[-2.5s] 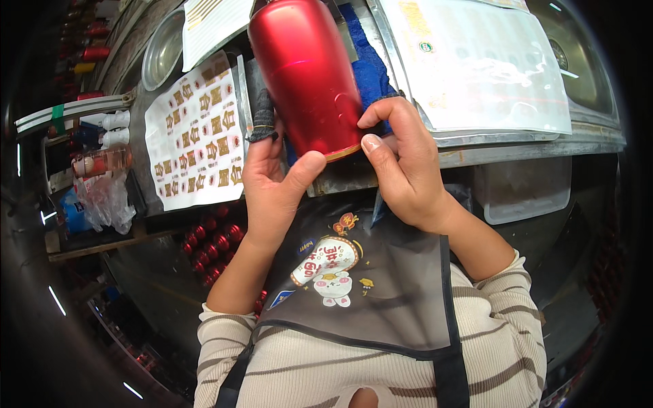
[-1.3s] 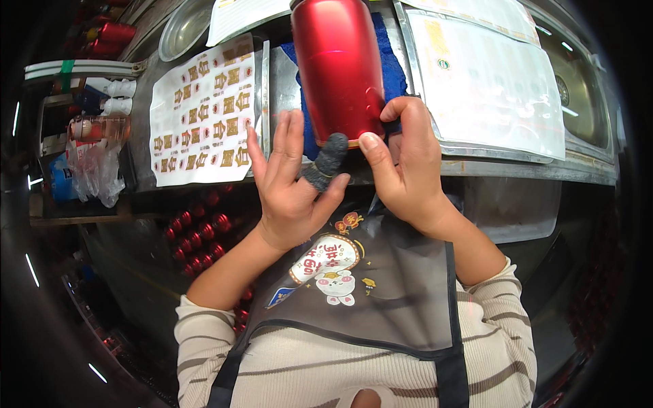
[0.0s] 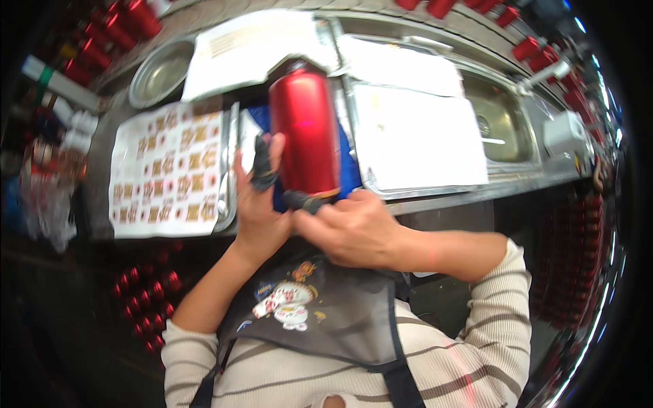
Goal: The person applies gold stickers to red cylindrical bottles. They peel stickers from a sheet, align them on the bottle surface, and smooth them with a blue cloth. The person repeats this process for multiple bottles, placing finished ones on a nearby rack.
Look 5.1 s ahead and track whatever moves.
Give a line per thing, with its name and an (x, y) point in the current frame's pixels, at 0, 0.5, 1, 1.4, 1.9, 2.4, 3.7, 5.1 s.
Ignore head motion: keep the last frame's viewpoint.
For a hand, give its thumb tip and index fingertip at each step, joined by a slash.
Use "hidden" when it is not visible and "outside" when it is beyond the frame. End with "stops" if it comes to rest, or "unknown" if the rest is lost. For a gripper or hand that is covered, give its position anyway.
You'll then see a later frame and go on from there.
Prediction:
red bottle: (305, 131) (304, 136) (313, 153) (323, 148) (315, 136) (312, 133) (316, 139) (318, 138)
gold sticker with square seal design: hidden hidden (406, 55) (406, 74) (316, 127) (320, 122) (324, 131) (333, 132)
dark blue scraper card: hidden (410, 143) (424, 75) (438, 112) (392, 153) (377, 141) (375, 189) (315, 202)
left hand: (300, 195)/(276, 142) (327, 199)/(302, 133) (335, 218)/(301, 148) (342, 220)/(320, 153) (332, 211)/(287, 133) (320, 140)/(295, 129) (314, 147)/(298, 127) (283, 148)/(290, 135)
right hand: (318, 228)/(304, 218) (397, 97)/(398, 86) (400, 51)/(402, 48) (417, 74)/(422, 72) (334, 116)/(338, 101) (342, 86)/(340, 77) (328, 137)/(354, 103) (328, 167)/(324, 166)

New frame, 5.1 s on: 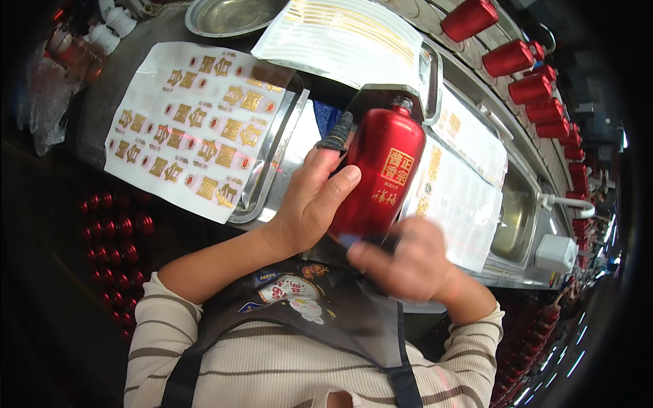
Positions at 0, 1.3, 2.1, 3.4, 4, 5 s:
long gold sticker with round emblem: (430, 182) (457, 193) (490, 219) (455, 217) (456, 225) (456, 225)
dark blue scraper card: (354, 242) (468, 247) (494, 263) (480, 252) (472, 246) (453, 257)
left hand: (344, 169)/(350, 149) (351, 241)/(377, 172) (352, 246)/(356, 164) (349, 233)/(352, 162) (181, 114)/(179, 102) (161, 55)/(149, 57)
right hand: (378, 215)/(379, 220) (468, 220)/(492, 218) (508, 229)/(510, 233) (478, 219)/(478, 223) (485, 205)/(489, 203) (458, 214)/(462, 206)

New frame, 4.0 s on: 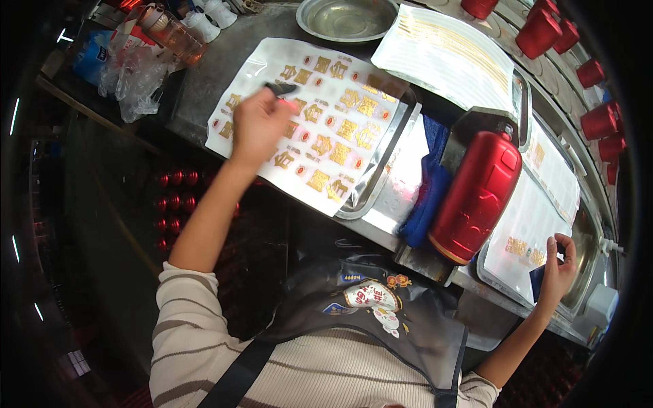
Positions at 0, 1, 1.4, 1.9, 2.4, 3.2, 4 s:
gold sticker with two large characters: hidden (263, 73) (259, 64) (454, 205) (480, 192) (484, 194) (486, 195)
dark blue scraper card: (537, 280) (521, 287) (503, 285) (479, 265) (469, 263) (472, 263) (502, 225)
left hand: (296, 108)/(294, 97) (267, 52)/(254, 52) (249, 45)/(236, 48) (450, 182)/(464, 127) (498, 160)/(496, 142) (502, 157)/(505, 140) (489, 204)/(470, 160)
right hand: (554, 241)/(558, 240) (532, 246)/(536, 239) (511, 241)/(517, 231) (455, 258)/(506, 200) (481, 211)/(505, 179) (485, 212)/(506, 181) (505, 156)/(508, 147)

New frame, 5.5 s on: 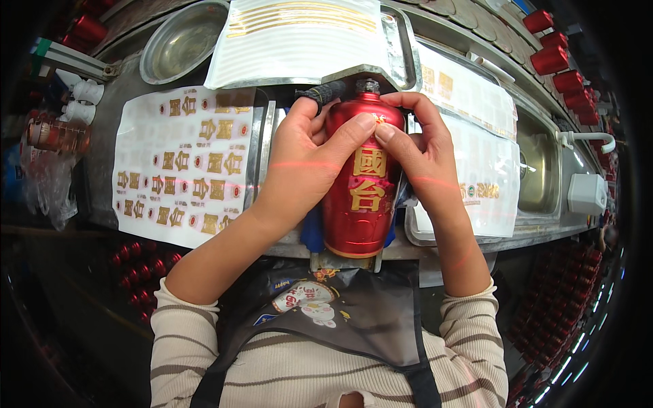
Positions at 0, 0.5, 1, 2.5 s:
dark blue scraper card: (405, 194) (407, 193) (411, 187) (402, 241)
left hand: (370, 116)/(355, 100) (366, 115)/(356, 103) (376, 108)/(361, 107) (360, 193)/(339, 155)
right hand: (377, 127)/(386, 102) (378, 124)/(386, 103) (388, 118)/(387, 104) (394, 176)/(407, 130)

